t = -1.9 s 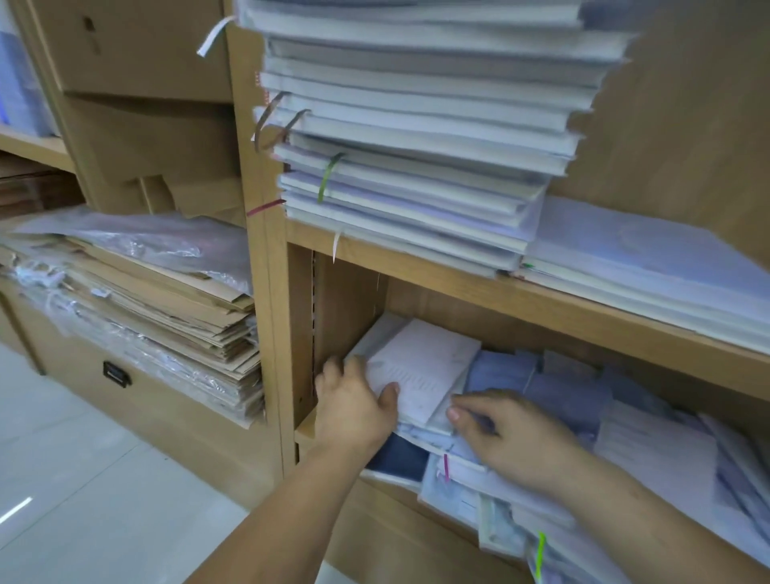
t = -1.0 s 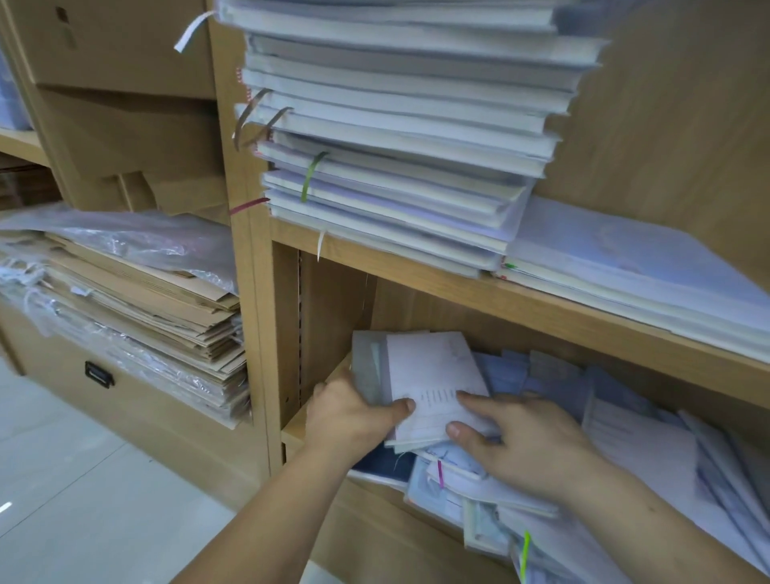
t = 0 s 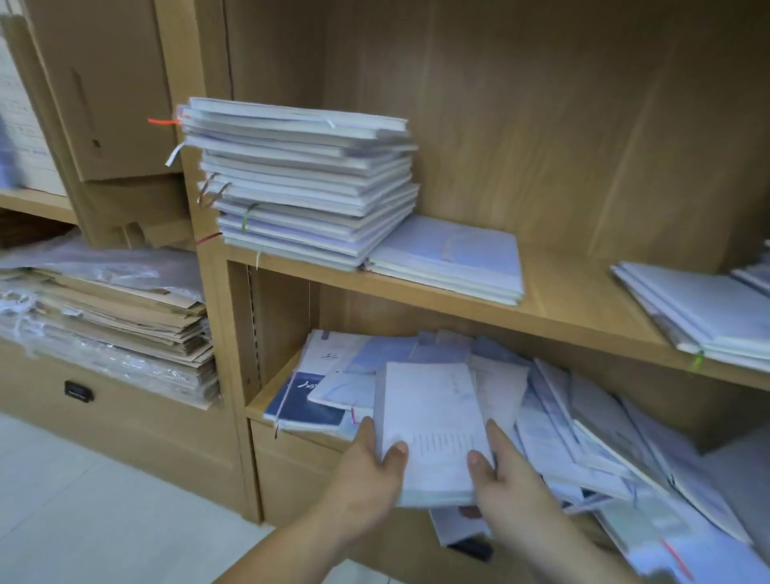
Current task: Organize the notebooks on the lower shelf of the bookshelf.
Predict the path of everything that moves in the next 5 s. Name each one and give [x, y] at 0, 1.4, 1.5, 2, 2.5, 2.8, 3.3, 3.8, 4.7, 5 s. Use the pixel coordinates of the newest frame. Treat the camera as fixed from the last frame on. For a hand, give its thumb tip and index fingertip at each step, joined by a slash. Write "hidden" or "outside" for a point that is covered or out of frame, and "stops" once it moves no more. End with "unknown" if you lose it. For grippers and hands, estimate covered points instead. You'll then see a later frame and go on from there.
bunch of small white notebooks: [431, 431] [631, 313] [679, 285] [751, 290] [764, 293] stops
bunch of notebooks with grey top cover: [740, 476] [740, 476] [740, 476] [740, 476] [740, 476] outside outside [656, 463] [680, 494] [695, 541]
left hand: [403, 439]/[395, 426] [635, 348]/[597, 260] [690, 307]/[668, 239] outside [727, 423]/[747, 389] [665, 551]/[685, 525] [686, 545]/[680, 508] [647, 526]/[644, 513] [732, 519]/[751, 511] [740, 556]/[723, 549]
right hand: [465, 442]/[486, 411] outside outside outside outside outside outside [684, 513]/[688, 510] [758, 523]/outside outside

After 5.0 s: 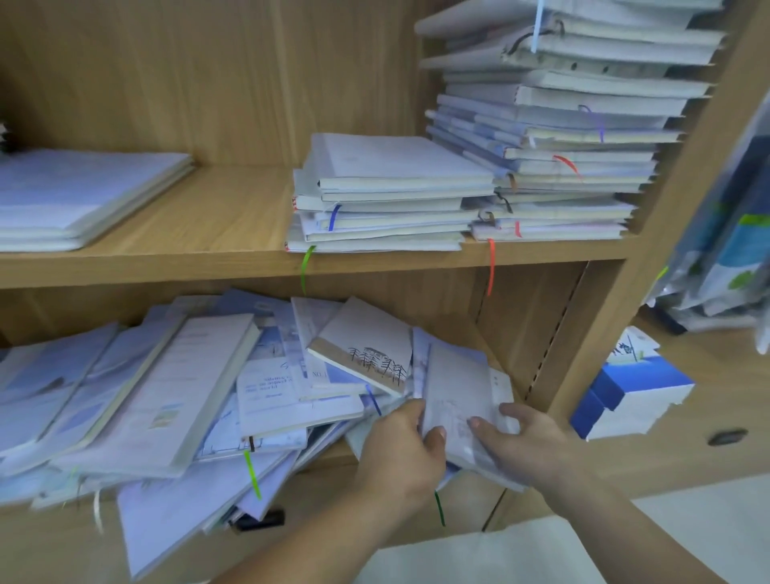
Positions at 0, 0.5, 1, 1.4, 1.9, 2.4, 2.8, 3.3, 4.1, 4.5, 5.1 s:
bunch of notebooks with grey top cover: [467, 407] [460, 388] [411, 352] [388, 367] [356, 358] [362, 381] [379, 439] [364, 419] [347, 578] [305, 173] [367, 100]
left hand: [442, 429]/[438, 425] [421, 400]/[430, 379] [373, 348]/[357, 350] [366, 384]/[350, 383] [327, 366]/[311, 347] [337, 410]/[314, 369] [312, 441]/[307, 452] [319, 411]/[311, 387] outside/[196, 463] [36, 181]/[47, 77] [352, 146]/[274, 126]
right hand: [478, 416]/[501, 404] [480, 393]/[493, 379] [428, 372]/[435, 363] [419, 386]/[420, 368] [373, 364]/[390, 345] [373, 389]/[389, 360] [393, 442]/[410, 399] [388, 422]/[386, 392] [422, 538]/[458, 398] outside [421, 132]/[438, 134]

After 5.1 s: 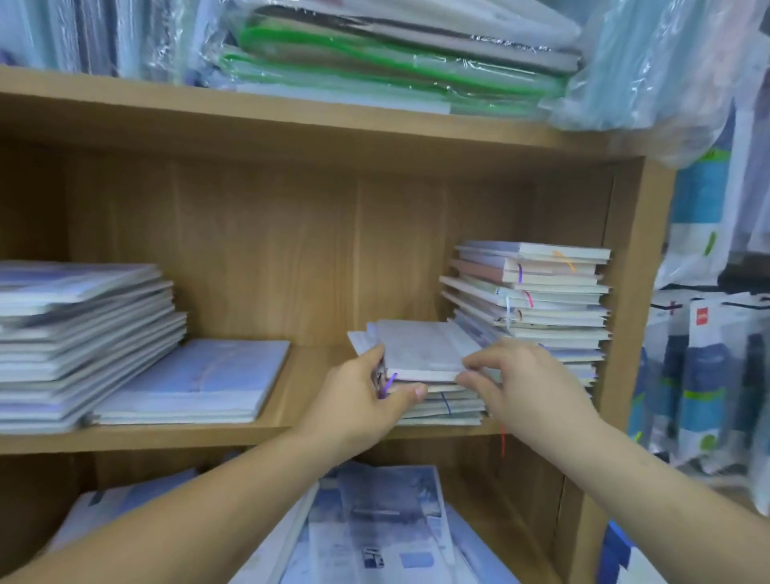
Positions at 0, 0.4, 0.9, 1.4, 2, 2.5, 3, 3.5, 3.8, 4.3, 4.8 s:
bunch of notebooks with blue winter forest cover: [385, 524] [385, 524] [376, 531] [370, 531] [389, 554] [382, 551] [425, 339] [434, 328] [437, 318] stops
left hand: [425, 380]/[395, 376] [399, 391]/[392, 370] outside [353, 561]/[347, 562] outside/[339, 548] outside [371, 350]/[386, 349] [408, 350]/[391, 326] [351, 417]/[358, 389] [179, 570]/[182, 559] [202, 557]/[203, 545]
right hand: [457, 371]/[464, 366] [451, 404]/[458, 418] [387, 548]/[409, 534] [364, 557]/[397, 543] [418, 566]/[416, 520] outside/[401, 553] [437, 365]/[448, 331] [458, 366]/[456, 351] [406, 434]/[405, 439] [284, 544]/[297, 529] [279, 522]/[299, 488]

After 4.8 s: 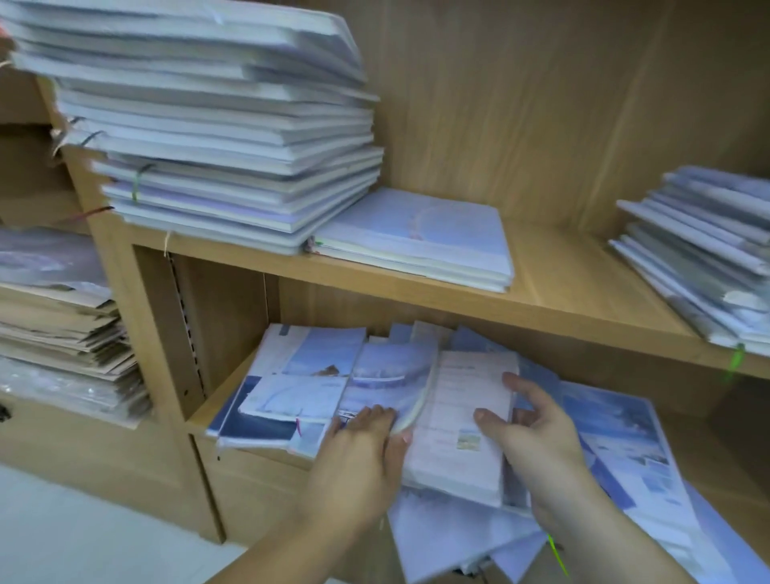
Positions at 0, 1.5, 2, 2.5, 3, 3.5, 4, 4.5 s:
bunch of notebooks with snowy cabin cover: [307, 373] [303, 373] [432, 401] [473, 416] [527, 438] [538, 451] [596, 489] [584, 559]
left hand: [403, 422]/[395, 407] [295, 410]/[304, 397] [443, 492]/[455, 477] [436, 428]/[404, 434] [540, 469]/[508, 454] [545, 476]/[496, 436] [572, 504]/[565, 470] outside/[492, 551]
right hand: [480, 413]/[500, 382] [384, 445]/[389, 425] [471, 403]/[490, 413] [496, 423]/[506, 430] [552, 437]/[568, 427] [570, 467]/[587, 441] [640, 490]/[654, 453] outside/[748, 510]

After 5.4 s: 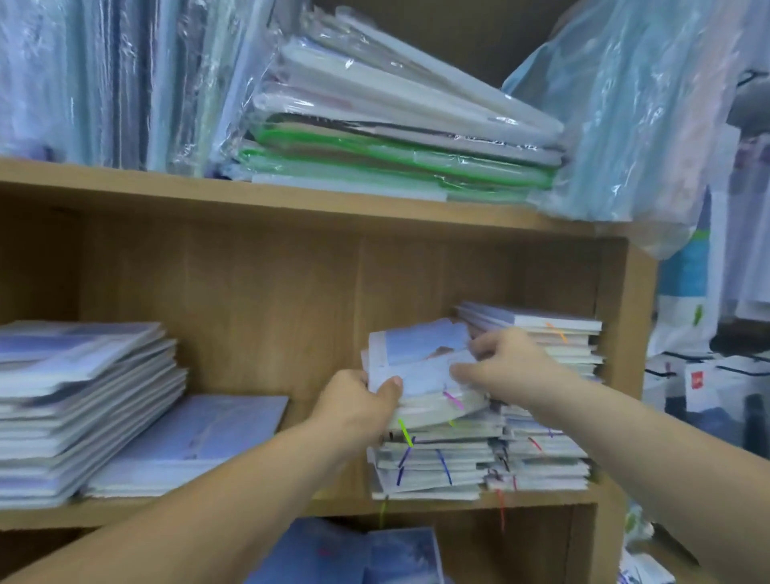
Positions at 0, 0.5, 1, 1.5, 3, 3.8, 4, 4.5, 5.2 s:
bunch of large notebooks with blue top cover: [307, 554] [307, 554] [307, 554] [307, 554] [282, 582] outside outside outside outside
left hand: [403, 370]/[390, 401] [417, 423]/[376, 364] [381, 508]/[380, 460] outside outside outside outside outside outside
right hand: [450, 369]/[470, 372] [428, 407]/[466, 393] [401, 529]/[428, 541] outside outside/[293, 583] outside outside outside outside

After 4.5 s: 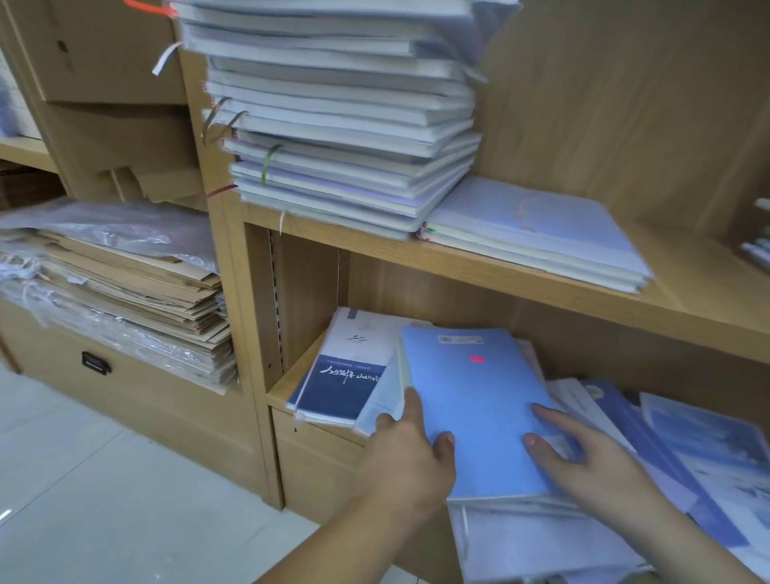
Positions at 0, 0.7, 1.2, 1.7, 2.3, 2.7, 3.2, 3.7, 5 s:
bunch of large notebooks with blue top cover: [475, 412] [470, 416] [465, 424] [471, 500] hidden outside [736, 153] [679, 139] [568, 127]
left hand: [449, 429]/[419, 397] [439, 430]/[399, 368] [444, 455]/[400, 382] [409, 545]/[367, 405] unknown
right hand: [528, 432]/[531, 406] [527, 441]/[525, 417] [519, 457]/[529, 427] [555, 568]/[536, 485] unknown

